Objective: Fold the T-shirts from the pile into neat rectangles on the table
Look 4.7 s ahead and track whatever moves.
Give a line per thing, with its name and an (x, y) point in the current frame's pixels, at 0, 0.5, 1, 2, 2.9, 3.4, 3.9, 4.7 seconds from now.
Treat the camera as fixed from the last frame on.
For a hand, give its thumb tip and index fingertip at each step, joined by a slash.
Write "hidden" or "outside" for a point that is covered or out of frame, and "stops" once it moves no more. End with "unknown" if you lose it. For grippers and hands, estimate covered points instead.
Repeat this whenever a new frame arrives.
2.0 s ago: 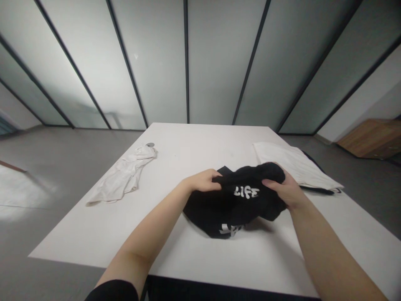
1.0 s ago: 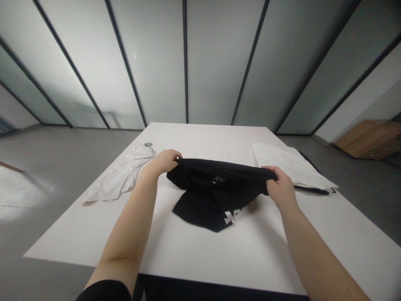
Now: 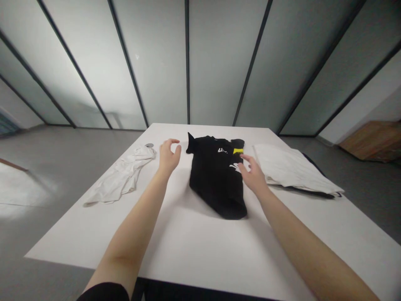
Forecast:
black printed T-shirt: (217, 172) (217, 166) (218, 160) (206, 166) (205, 175) (209, 184) (207, 191) (218, 218)
left hand: (179, 147)/(179, 143) (211, 183)/(209, 179) (195, 172)/(194, 174) (168, 150)/(167, 160) (183, 160)/(185, 169) (200, 189)/(202, 175) (186, 168)/(180, 163) (186, 190)/(179, 189)
right hand: (238, 164)/(238, 156) (226, 185)/(226, 186) (256, 165)/(250, 173) (226, 188)/(218, 181) (231, 179)/(225, 176) (251, 188)/(247, 209) (219, 185)/(222, 175) (241, 198)/(253, 203)

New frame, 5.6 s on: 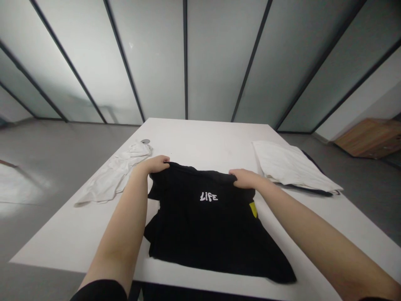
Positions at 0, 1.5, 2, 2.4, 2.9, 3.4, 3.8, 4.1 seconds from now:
black printed T-shirt: (210, 221) (206, 195) (205, 195) (204, 183) (203, 181) (204, 182) (203, 180) (201, 174)
left hand: (166, 170)/(165, 168) (190, 170)/(184, 163) (191, 168)/(188, 160) (194, 159)/(191, 153) (170, 158)/(168, 154) (172, 171)/(164, 165) (174, 166)/(175, 158) (172, 156)/(168, 146)
right hand: (236, 184)/(230, 183) (232, 168)/(238, 165) (211, 171)/(217, 163) (211, 160)/(215, 154) (229, 161)/(231, 156) (236, 174)/(248, 183) (240, 169)/(237, 167) (241, 157)/(242, 150)

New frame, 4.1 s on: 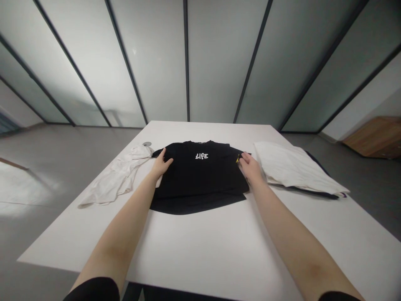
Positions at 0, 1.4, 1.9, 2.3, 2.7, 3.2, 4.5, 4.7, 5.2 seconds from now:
black printed T-shirt: (200, 176) (204, 183) (206, 187) (208, 204) (208, 204) (210, 214) stops
left hand: (171, 159)/(167, 149) (173, 179)/(175, 173) (207, 185)/(205, 172) (209, 215)/(206, 198) (202, 164)/(200, 162) (207, 179)/(201, 170) (183, 169)/(176, 163) stops
right hand: (240, 159)/(241, 151) (240, 184)/(239, 184) (212, 188)/(212, 176) (213, 218)/(216, 203) (211, 163)/(211, 160) (211, 183)/(215, 173) (246, 163)/(253, 162) (246, 170)/(250, 170) (252, 157)/(260, 160)

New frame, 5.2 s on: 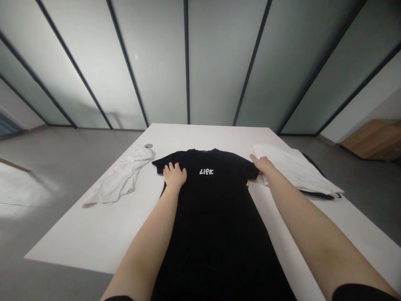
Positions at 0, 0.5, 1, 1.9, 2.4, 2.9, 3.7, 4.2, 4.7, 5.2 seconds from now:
left hand: (183, 169)/(176, 164) (183, 169)/(177, 164) (183, 169)/(177, 164) (183, 169)/(178, 163) (162, 166)/(153, 166) unknown
right hand: (250, 158)/(258, 161) (238, 151)/(238, 149) (221, 169)/(226, 162) (233, 158)/(234, 153) (221, 165)/(225, 160) (222, 166)/(224, 161) (220, 167)/(218, 162) (222, 180)/(222, 172) (220, 178)/(221, 170) (217, 177)/(220, 167)

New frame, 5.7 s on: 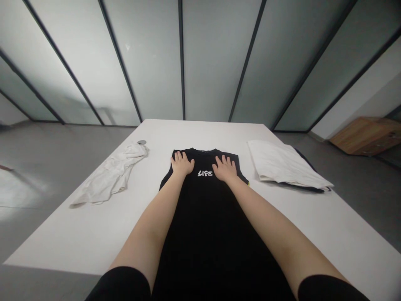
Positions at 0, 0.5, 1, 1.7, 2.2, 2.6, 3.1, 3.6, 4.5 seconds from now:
black printed T-shirt: (207, 213) (205, 213) (206, 216) (205, 211) (203, 204) (205, 206) (203, 205) (202, 205) (200, 207)
left hand: (192, 159)/(183, 152) (177, 153)/(181, 153) (183, 168)/(182, 160) (196, 175)/(184, 165) (191, 161)/(182, 153) (191, 164)/(183, 155) (188, 169)/(180, 160) (188, 174)/(180, 165) (238, 182)/(233, 177)
right hand: (214, 164)/(217, 157) (215, 161)/(216, 155) (226, 168)/(226, 163) (232, 166)/(232, 167) (219, 160)/(221, 156) (217, 167)/(221, 160) (221, 168)/(219, 162) (231, 199)/(235, 186) (238, 212)/(235, 204)

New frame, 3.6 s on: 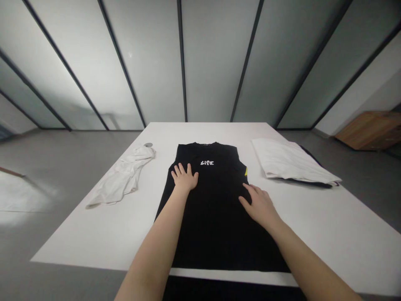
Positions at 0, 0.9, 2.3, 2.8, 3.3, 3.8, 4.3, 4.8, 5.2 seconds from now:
black printed T-shirt: (211, 202) (210, 204) (204, 201) (201, 202) stops
left hand: (197, 173)/(188, 165) (246, 179)/(241, 175) (227, 163)/(224, 162) (216, 164)/(215, 166) (218, 164)/(213, 159) (212, 162)/(212, 157) (214, 162)/(210, 157) (215, 164)/(211, 163) (211, 165)/(208, 162)
right hand: (240, 196)/(243, 184) (248, 208)/(244, 200) (230, 213)/(226, 201) (235, 246)/(225, 239) (220, 204)/(217, 206) (217, 193)/(216, 178) (221, 158)/(218, 161) (214, 151)/(215, 150) (212, 148)/(211, 149)

